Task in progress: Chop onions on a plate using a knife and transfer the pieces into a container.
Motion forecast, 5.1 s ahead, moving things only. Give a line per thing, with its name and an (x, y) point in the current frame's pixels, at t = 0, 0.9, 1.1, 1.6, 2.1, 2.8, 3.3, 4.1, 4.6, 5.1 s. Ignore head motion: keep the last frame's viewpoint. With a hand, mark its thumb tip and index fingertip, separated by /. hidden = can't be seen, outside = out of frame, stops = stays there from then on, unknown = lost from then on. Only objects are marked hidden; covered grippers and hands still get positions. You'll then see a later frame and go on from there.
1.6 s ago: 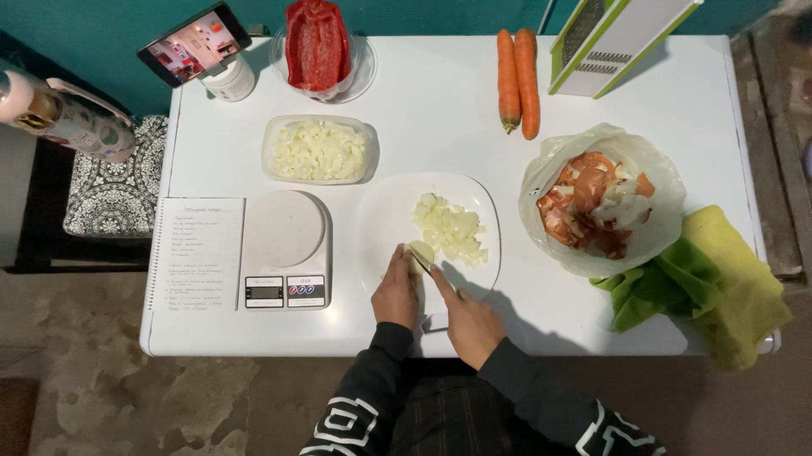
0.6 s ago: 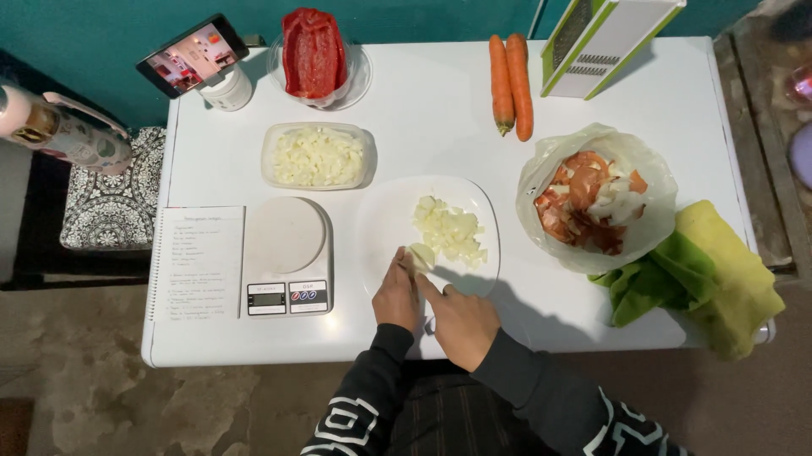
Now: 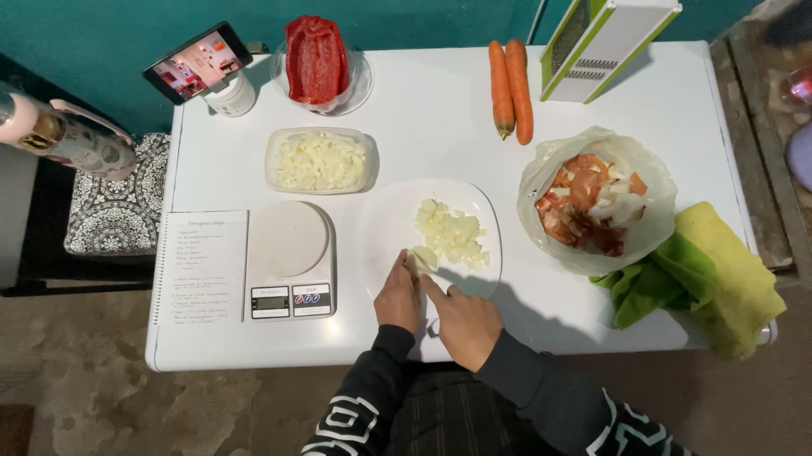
right hand: (449, 323)/(427, 273) (443, 324)/(424, 271) (444, 323)/(422, 272) (442, 322)/(422, 271) (443, 322)/(422, 273) (440, 325)/(421, 273) (437, 325)/(420, 274) (434, 324)/(416, 274) (433, 329)/(417, 280) (442, 321)/(424, 275)

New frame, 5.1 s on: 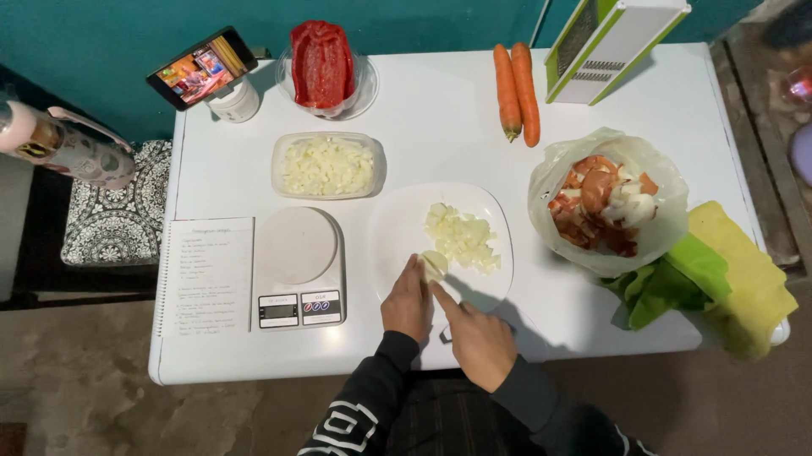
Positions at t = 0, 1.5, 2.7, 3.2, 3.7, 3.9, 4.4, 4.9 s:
blue-handled knife: (435, 286) (439, 277) (476, 315) (463, 291) (449, 293) stops
right hand: (456, 326)/(437, 280) (444, 297)/(454, 290) (484, 333)/(496, 318) (470, 314)/(483, 297) (458, 318)/(467, 300) (457, 315)/(463, 297) (455, 315)/(461, 291) (461, 326)/(465, 302)

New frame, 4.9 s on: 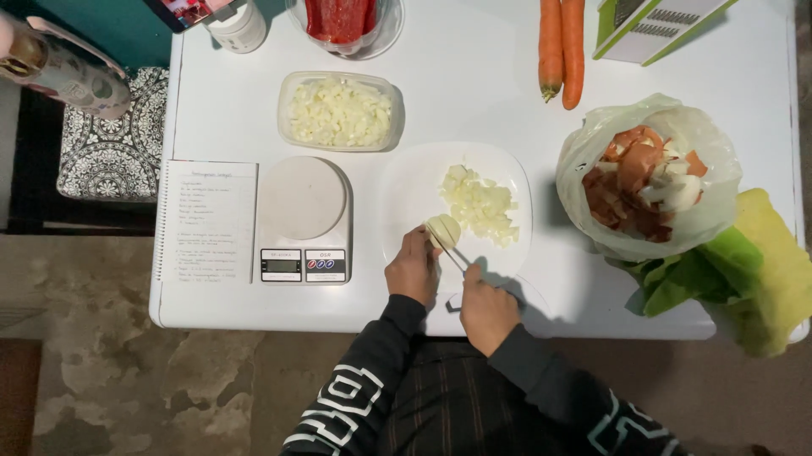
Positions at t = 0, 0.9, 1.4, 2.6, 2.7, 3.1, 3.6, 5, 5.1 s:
blue-handled knife: (459, 262) (447, 252) (471, 281) (494, 265) (495, 265) (502, 265) (509, 267) (467, 247) (464, 244)
left hand: (439, 247)/(426, 235) (431, 251)/(438, 228) (434, 250)/(441, 228) (430, 249)/(444, 233) (429, 248)/(444, 233) (442, 238)/(463, 217) (442, 230)/(452, 217) (444, 243)/(440, 215) (444, 243)/(440, 215)
right hand: (473, 297)/(479, 272) (456, 279)/(463, 270) (489, 310)/(494, 288) (502, 286)/(514, 284) (503, 286)/(515, 284) (509, 286)/(518, 280) (515, 288)/(523, 279) (475, 281)/(471, 243) (473, 276)/(468, 240)

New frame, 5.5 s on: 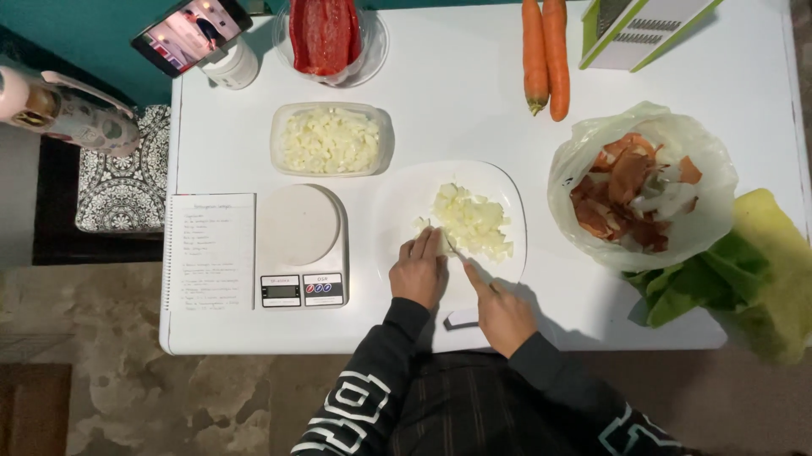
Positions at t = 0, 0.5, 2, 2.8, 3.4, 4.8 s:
blue-handled knife: (467, 263) (465, 258) (455, 263) (468, 274) (445, 255) (462, 272)
left hand: (441, 257)/(435, 228) (445, 259)/(431, 228) (442, 257)/(425, 238) stops
right hand: (487, 299)/(470, 263) (479, 296)/(470, 256) (474, 297)/(458, 262) (494, 316)/(474, 277) (466, 287)/(448, 250) (495, 311)/(470, 273)

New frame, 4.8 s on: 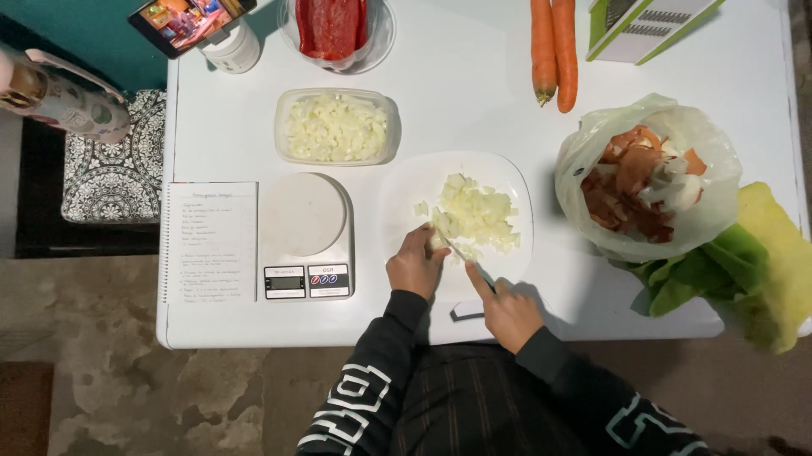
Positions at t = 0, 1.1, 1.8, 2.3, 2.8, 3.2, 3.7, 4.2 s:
blue-handled knife: (466, 261) (446, 251) (465, 265) (455, 257) (454, 256) (455, 254) (454, 254) (448, 251)
right hand: (498, 300)/(473, 262) (466, 288)/(448, 243) (490, 304)/(472, 265) (468, 276)/(458, 249) (468, 288)/(459, 255) (467, 281)/(459, 249) (468, 284)/(461, 251) (472, 293)/(454, 247)

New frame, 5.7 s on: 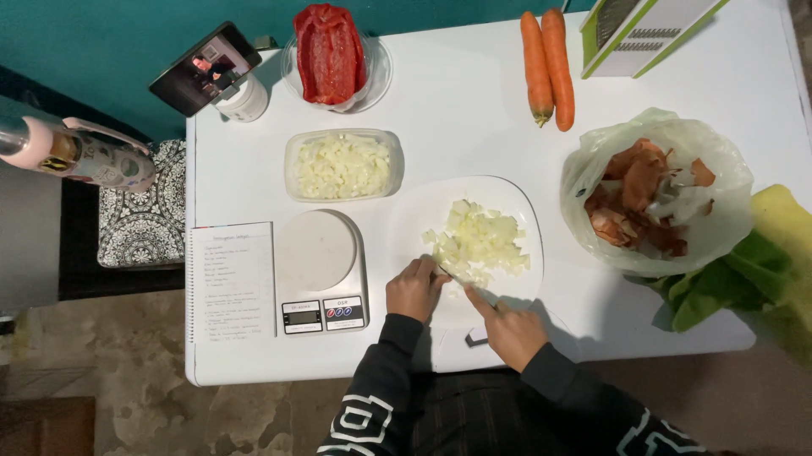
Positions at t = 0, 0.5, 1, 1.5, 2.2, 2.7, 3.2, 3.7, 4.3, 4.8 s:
blue-handled knife: (466, 288) (484, 285) (481, 268) (508, 267) (527, 253) (527, 229) (428, 177) (338, 241) (357, 188) (367, 170)
white plate: (466, 251) (466, 251) (466, 251) (466, 251) (466, 251) (465, 250) (372, 232) (319, 213) (318, 228) (318, 236)
pile of diced onion: (480, 241) (480, 241) (480, 241) (480, 241) (480, 241) (477, 239) (374, 213) (315, 191) stops
left hand: (449, 277)/(430, 266) (434, 268)/(423, 259) (429, 277)/(446, 263) (480, 303)/(481, 259) (413, 290)/(390, 269) (413, 294)/(390, 276) (323, 286)/(292, 257) (282, 276)/(241, 252) (286, 288)/(245, 270) (288, 293)/(246, 277)
right hand: (498, 319)/(473, 284) (514, 315)/(492, 283) (515, 301)/(489, 266) (538, 283)/(519, 264) (544, 270)/(545, 259) (543, 245)/(542, 231) (442, 187)/(443, 173) (367, 250)/(344, 237) (380, 192)/(358, 183) (381, 174)/(363, 169)

